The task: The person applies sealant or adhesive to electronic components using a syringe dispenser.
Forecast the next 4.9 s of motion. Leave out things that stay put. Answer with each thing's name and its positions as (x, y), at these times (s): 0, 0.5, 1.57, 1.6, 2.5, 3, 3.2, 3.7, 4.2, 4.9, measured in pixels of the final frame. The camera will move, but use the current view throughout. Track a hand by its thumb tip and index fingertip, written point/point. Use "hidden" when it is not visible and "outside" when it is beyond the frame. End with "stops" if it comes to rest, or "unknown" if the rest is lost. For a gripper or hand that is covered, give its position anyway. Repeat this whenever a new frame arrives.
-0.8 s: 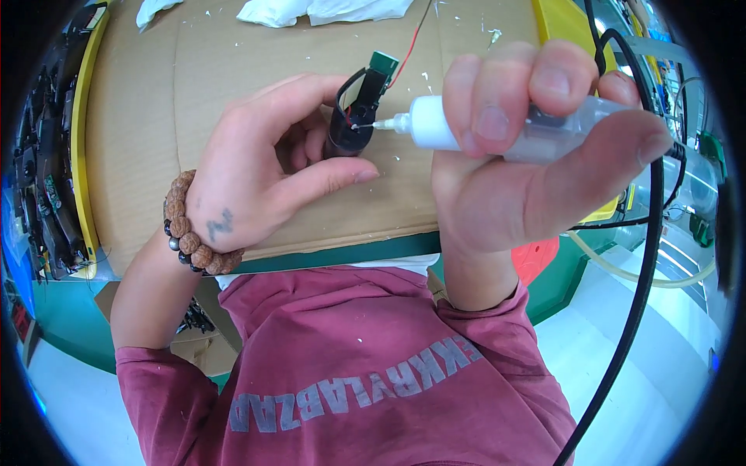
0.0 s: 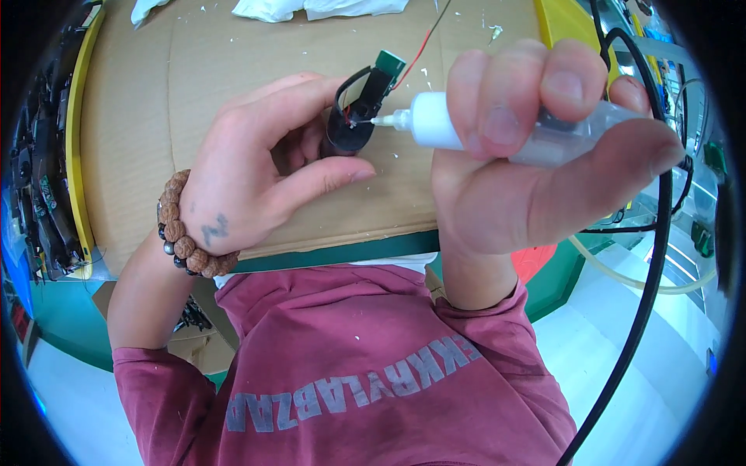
clear syringe dispenser with white adhesive: (521, 126) (544, 131) (578, 144) (581, 143) (528, 126) (522, 124) (516, 122) (515, 125) (511, 124) (517, 127)
left hand: (348, 178)/(353, 108) (347, 179)/(358, 100) (328, 165)/(341, 94) (329, 165)/(341, 94) (355, 173)/(360, 95) (352, 178)/(355, 103) (348, 178)/(350, 106) stops
right hand: (672, 194)/(666, 145) (674, 184)/(662, 128) (595, 100)/(573, 97) (621, 116)/(591, 106) (665, 182)/(653, 114) (663, 180)/(641, 114) (669, 197)/(653, 119) (662, 183)/(640, 122) (665, 179)/(645, 117) (668, 206)/(648, 150)

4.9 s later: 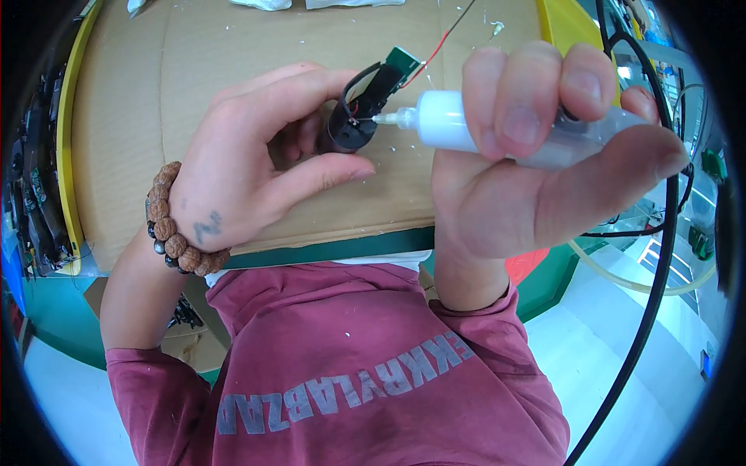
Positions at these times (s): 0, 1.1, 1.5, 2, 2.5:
right hand: (676, 216)/(667, 161) (672, 189)/(662, 149) (675, 194)/(668, 157) (673, 196)/(647, 140) (677, 210)/(643, 154)

